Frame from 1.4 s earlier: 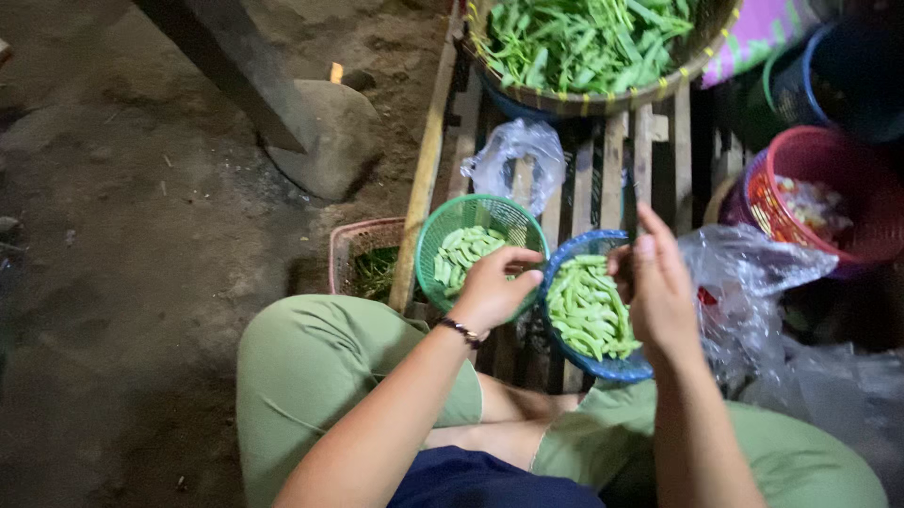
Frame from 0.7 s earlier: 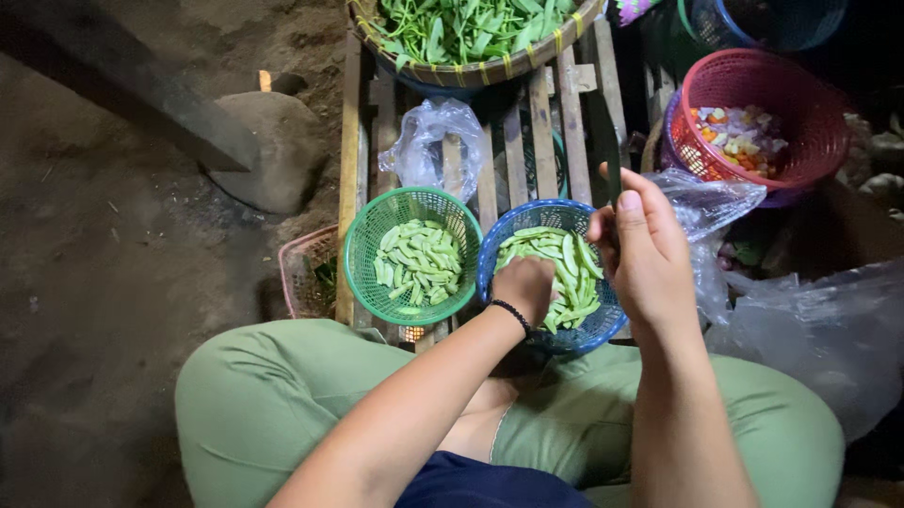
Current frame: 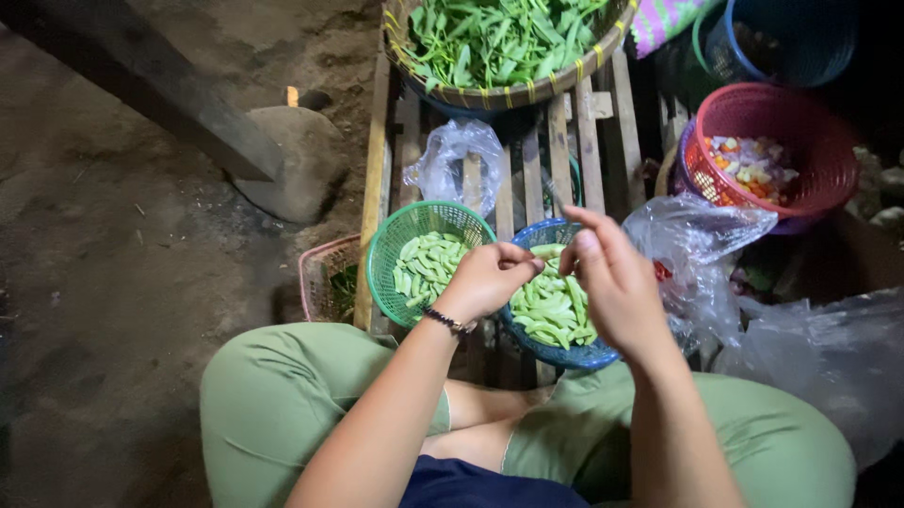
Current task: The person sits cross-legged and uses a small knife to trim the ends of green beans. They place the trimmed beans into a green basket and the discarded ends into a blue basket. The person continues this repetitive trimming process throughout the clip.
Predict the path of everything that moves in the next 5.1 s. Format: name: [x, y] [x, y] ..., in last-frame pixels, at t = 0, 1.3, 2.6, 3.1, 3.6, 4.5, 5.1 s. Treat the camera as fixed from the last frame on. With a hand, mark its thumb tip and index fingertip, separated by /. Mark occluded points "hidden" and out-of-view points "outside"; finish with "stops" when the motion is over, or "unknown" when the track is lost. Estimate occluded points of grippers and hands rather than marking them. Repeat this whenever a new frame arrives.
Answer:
small knife with wooden handle: [576, 257] [504, 275] [558, 256] [559, 285] [649, 260] [668, 245] [654, 246]
green bean pod: [545, 262] [498, 272] [536, 261] [524, 275] [519, 249] hidden hidden
left hand: [537, 267]/[531, 268] [490, 279]/[491, 278] [529, 277]/[533, 266] [515, 238]/[558, 233] [431, 199]/[538, 202] [568, 324]/[578, 320] [540, 325]/[542, 326]
right hand: [581, 239]/[567, 214] [518, 289]/[509, 239] [575, 263]/[577, 247] [582, 266]/[565, 218] [706, 225]/[615, 202] [717, 223]/[658, 198] [699, 224]/[650, 202]

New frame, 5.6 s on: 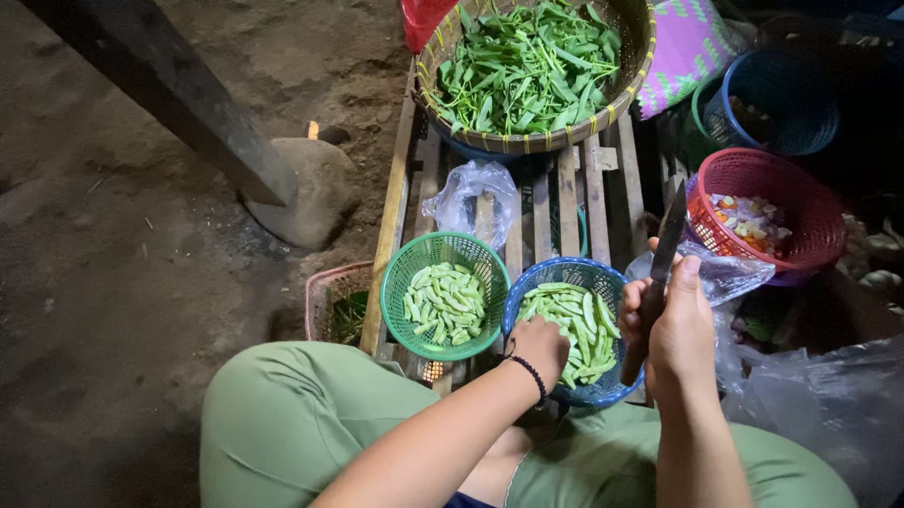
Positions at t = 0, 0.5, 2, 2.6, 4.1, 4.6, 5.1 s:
small knife with wooden handle: [657, 277] [643, 281] [507, 297] [517, 292] [581, 278] [662, 281] [676, 267]
green bean pod: hidden [581, 298] [518, 295] [530, 302] hidden hidden hidden
left hand: [557, 349]/[556, 355] [574, 300]/[571, 300] [491, 298]/[499, 298] [508, 314]/[512, 305] [415, 266]/[425, 272] [476, 262]/[480, 251] [553, 321]/[553, 324]
right hand: [697, 257]/[651, 244] [665, 259]/[659, 230] [530, 316]/[539, 270] [539, 312]/[551, 284] [595, 283]/[582, 254] [678, 266]/[668, 241] [692, 258]/[675, 237]

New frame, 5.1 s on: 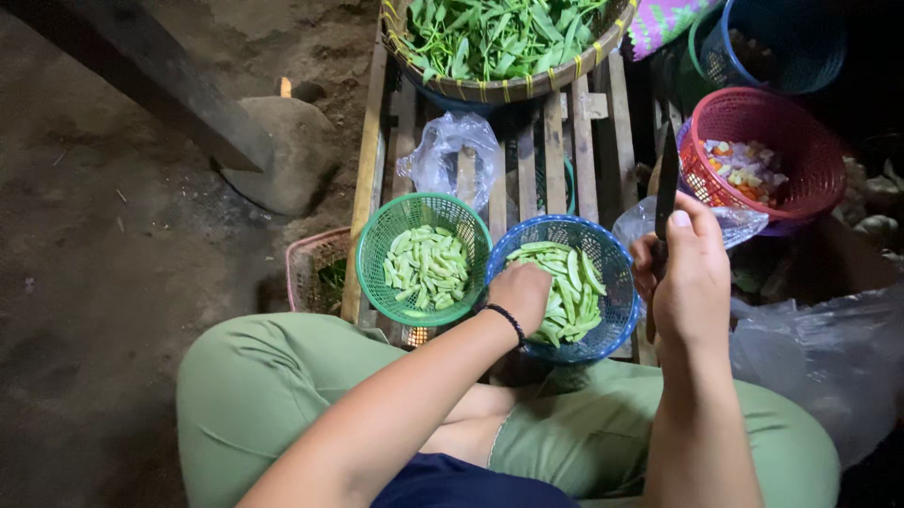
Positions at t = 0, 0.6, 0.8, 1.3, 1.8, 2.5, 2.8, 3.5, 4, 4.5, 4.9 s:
small knife with wooden handle: [662, 226] [648, 228] [637, 233] [547, 254] [487, 269] [449, 281] [440, 272] [431, 263] [448, 269] [440, 269] [451, 267]
green bean pod: hidden hidden [550, 270] [525, 278] [490, 272] [453, 277] [441, 275] [407, 267] [419, 282] [399, 277] [399, 277]
left hand: [538, 287]/[539, 290] [554, 294]/[547, 289] [563, 281]/[562, 272] [510, 274]/[514, 274] [457, 274]/[469, 272] [438, 276]/[447, 277] [425, 279]/[435, 275] [389, 268]/[405, 269] [399, 278]/[413, 279] [386, 277]/[399, 278] [400, 291]/[397, 272]
right hand: [679, 216]/[662, 193] [662, 217]/[649, 198] [650, 219]/[638, 200] [552, 259]/[541, 227] [494, 290]/[494, 234] [464, 291]/[455, 260] [442, 285]/[441, 266] [437, 261]/[411, 252] [432, 265]/[427, 267] [408, 278]/[403, 269] [417, 270]/[417, 271]

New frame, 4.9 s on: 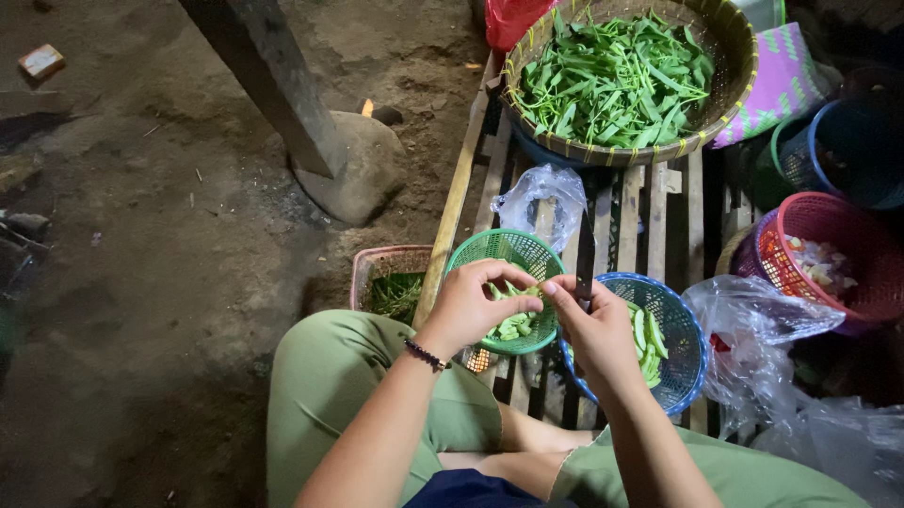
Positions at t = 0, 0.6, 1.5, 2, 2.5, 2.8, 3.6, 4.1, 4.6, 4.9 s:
small knife with wooden handle: [583, 292] [559, 286] [425, 240] [466, 265] [499, 278] hidden hidden [737, 306] [771, 288] [764, 275]
green bean pod: [531, 292] [453, 249] [374, 239] [462, 271] [491, 277] [514, 277] hidden hidden hidden hidden
left hand: [535, 305]/[528, 287] [451, 253]/[455, 246] [359, 245]/[356, 238] [455, 277]/[453, 270] [485, 284]/[483, 277] [495, 283]/[493, 278] [517, 287]/[510, 268] [602, 301]/[604, 286] [627, 296]/[624, 299] [615, 294]/[608, 298]
right hand: [551, 289]/[545, 290] [527, 291]/[525, 293] [408, 251]/[413, 239] [482, 285]/[485, 241] [511, 294]/[512, 249] [516, 287]/[517, 255] [545, 286]/[544, 263] [751, 280]/[730, 262] [785, 279]/[763, 262] [782, 272]/[757, 257]

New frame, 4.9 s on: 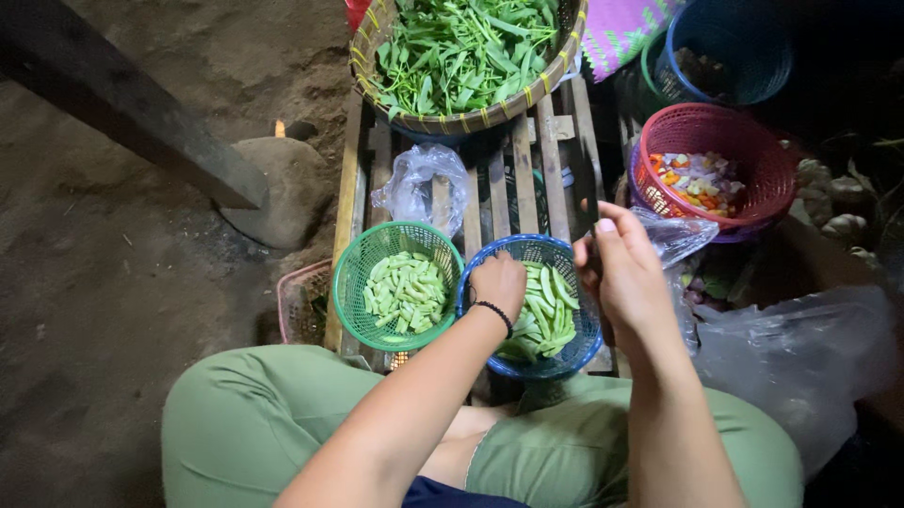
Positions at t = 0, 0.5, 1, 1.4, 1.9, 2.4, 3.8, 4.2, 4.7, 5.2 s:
small knife with wooden handle: [590, 229] [528, 273] [430, 320] [412, 328] [427, 307] [543, 274] [521, 250] [490, 279] [433, 292] [424, 286]
green bean pod: hidden [505, 285] [433, 310] [406, 322] hidden hidden hidden hidden hidden hidden
green bean pod: hidden hidden hidden hidden hidden hidden [526, 296] [488, 297] [424, 282] [421, 286]
left hand: [511, 271]/[508, 275] [501, 289]/[502, 293] [430, 324]/[431, 317] [404, 334]/[402, 329] [375, 324]/[370, 300] [447, 316]/[451, 304] [525, 300]/[515, 296] [481, 298]/[489, 289] [411, 294]/[418, 289] [420, 294]/[414, 289]
right hand: [602, 223]/[584, 211] [522, 264]/[514, 246] [434, 333]/[423, 292] [422, 339]/[415, 311] [425, 309]/[423, 274] [548, 256]/[543, 222] [529, 255]/[529, 227] [496, 272]/[494, 242] [441, 302]/[440, 266] [437, 302]/[444, 256]

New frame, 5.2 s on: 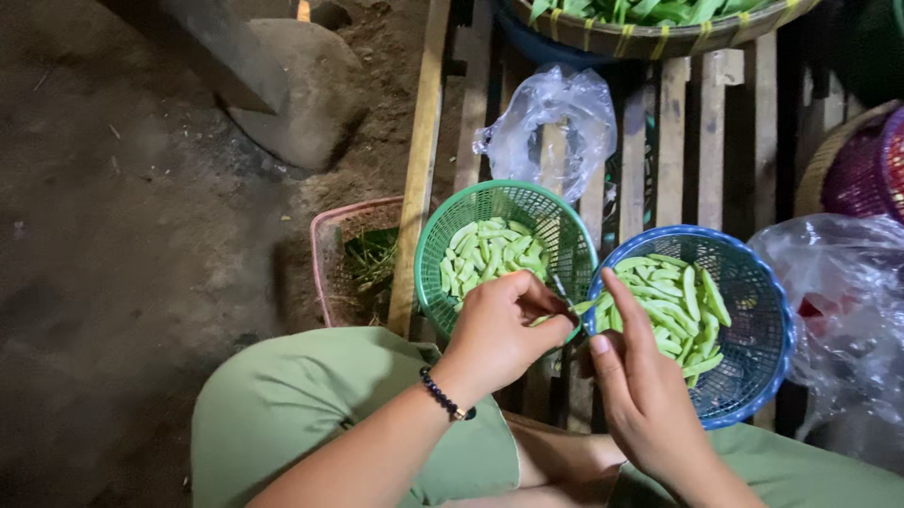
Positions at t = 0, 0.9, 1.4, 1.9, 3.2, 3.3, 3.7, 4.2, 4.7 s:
left hand: [568, 325]/[554, 313] [561, 327]/[546, 322] [556, 319]/[535, 320] [560, 323]/[546, 325] [556, 312]/[544, 301] [555, 313]/[540, 304] [553, 316]/[546, 315] [565, 325]/[553, 322] [557, 320]/[555, 309]
right hand: [601, 346]/[613, 276] [592, 340]/[603, 274] [586, 333]/[586, 290] [588, 331]/[596, 282] [586, 337]/[595, 280] [584, 338]/[592, 281] [579, 335]/[580, 284] [582, 330]/[586, 307] [582, 323]/[579, 294]

